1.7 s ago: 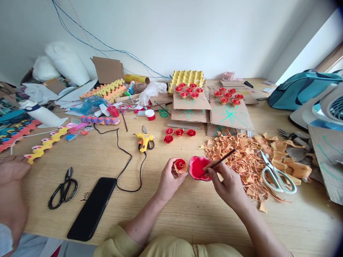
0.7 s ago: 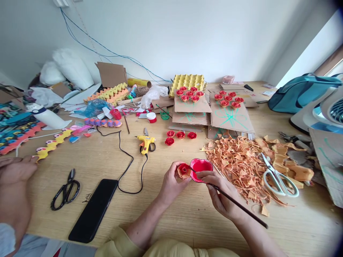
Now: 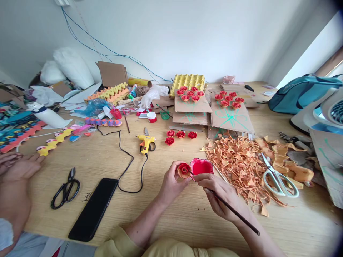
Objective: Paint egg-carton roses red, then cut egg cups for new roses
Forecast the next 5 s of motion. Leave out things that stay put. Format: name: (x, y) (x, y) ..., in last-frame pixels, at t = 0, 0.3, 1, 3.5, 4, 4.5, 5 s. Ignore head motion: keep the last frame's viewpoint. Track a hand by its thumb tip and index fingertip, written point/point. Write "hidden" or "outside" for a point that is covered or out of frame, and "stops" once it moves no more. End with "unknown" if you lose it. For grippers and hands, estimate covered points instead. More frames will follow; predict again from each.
red egg-carton rose: (184, 170) (184, 170) (184, 170) (173, 170) stops
long dark paintbrush: (222, 201) (225, 204) (222, 200) (230, 184) (232, 175) (223, 167) (231, 166)
right hand: (206, 188)/(198, 188) (208, 190)/(199, 189) (208, 189)/(198, 189) (214, 181)/(208, 179) (217, 176)/(208, 173) (214, 175)/(210, 176) (220, 172)/(217, 172)

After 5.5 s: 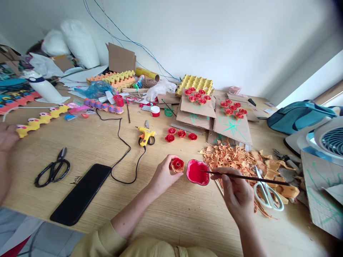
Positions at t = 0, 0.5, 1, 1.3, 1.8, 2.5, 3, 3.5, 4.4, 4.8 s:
red egg-carton rose: (177, 165) (180, 171) stops
long dark paintbrush: (244, 178) (236, 200) (222, 210) (223, 209) (223, 209) (233, 203) (226, 207) (225, 206) (224, 204) (228, 203)
left hand: (181, 173)/(179, 161) (185, 180)/(184, 166) stops
right hand: (224, 176)/(219, 173) (216, 188)/(208, 184) (205, 195)/(197, 192) (207, 196)/(199, 192) (207, 197)/(198, 194) (212, 194)/(204, 191) (206, 196)/(199, 194) (205, 197)/(197, 193) (204, 195)/(196, 191) (206, 192)/(199, 189)

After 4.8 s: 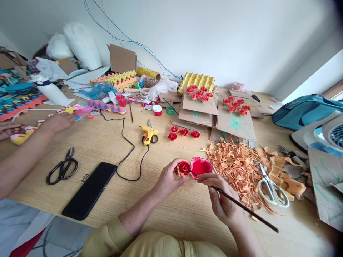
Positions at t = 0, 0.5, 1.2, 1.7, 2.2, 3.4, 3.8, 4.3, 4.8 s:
long dark paintbrush: (230, 198) (233, 195) (246, 185) (227, 177) (245, 185) (237, 199) (228, 179) (235, 178) (228, 206)
right hand: (208, 188)/(202, 185) (210, 188)/(203, 185) (224, 181)/(217, 179) (214, 178)/(207, 176) (223, 182)/(216, 180) (215, 190)/(207, 186) (213, 180)/(206, 177) (219, 179)/(213, 178) (209, 195)/(202, 190)

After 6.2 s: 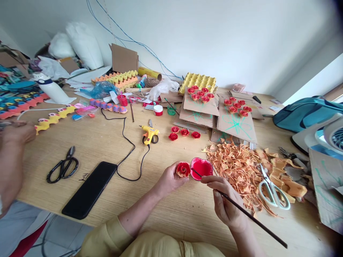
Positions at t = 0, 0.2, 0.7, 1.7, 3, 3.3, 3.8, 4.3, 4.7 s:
long dark paintbrush: (234, 203) (231, 207) (231, 210) (249, 191) (233, 177) (245, 195) (231, 205) (228, 203) (227, 200)
right hand: (214, 192)/(206, 188) (211, 195)/(204, 191) (209, 195)/(202, 190) (225, 183)/(220, 180) (219, 178)/(213, 177) (223, 188)/(216, 184) (211, 195)/(205, 192) (209, 194)/(202, 192) (209, 193)/(202, 189)

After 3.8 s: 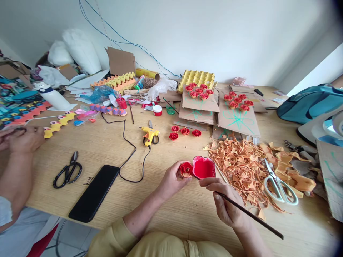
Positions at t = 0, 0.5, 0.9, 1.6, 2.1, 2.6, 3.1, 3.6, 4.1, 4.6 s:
long dark paintbrush: (234, 203) (231, 201) (230, 198) (235, 205) (234, 183) (231, 179) (239, 203) (235, 193) (235, 194) (233, 195)
right hand: (214, 194)/(206, 191) (212, 193)/(204, 191) (211, 191)/(203, 188) (215, 196)/(207, 194) (219, 182)/(211, 180) (217, 179)/(210, 178) (216, 194)/(209, 190) (214, 190)/(208, 187) (214, 190)/(208, 187) (212, 191)/(204, 187)

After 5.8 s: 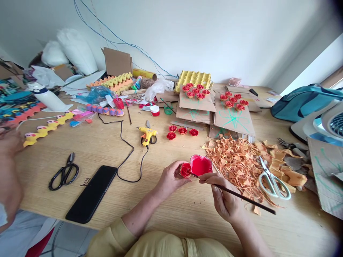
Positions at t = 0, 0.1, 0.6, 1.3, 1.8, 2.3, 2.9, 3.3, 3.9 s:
long dark paintbrush: (230, 192) (230, 192) (232, 190) (230, 177) (245, 190) (235, 196) (239, 200) (238, 201) (236, 182)
right hand: (211, 188)/(204, 185) (211, 188)/(204, 186) (214, 186)/(207, 184) (216, 176)/(210, 176) (222, 184)/(215, 183) (215, 191)/(207, 188) (219, 192)/(210, 189) (216, 192)/(208, 190) (220, 180)/(212, 180)

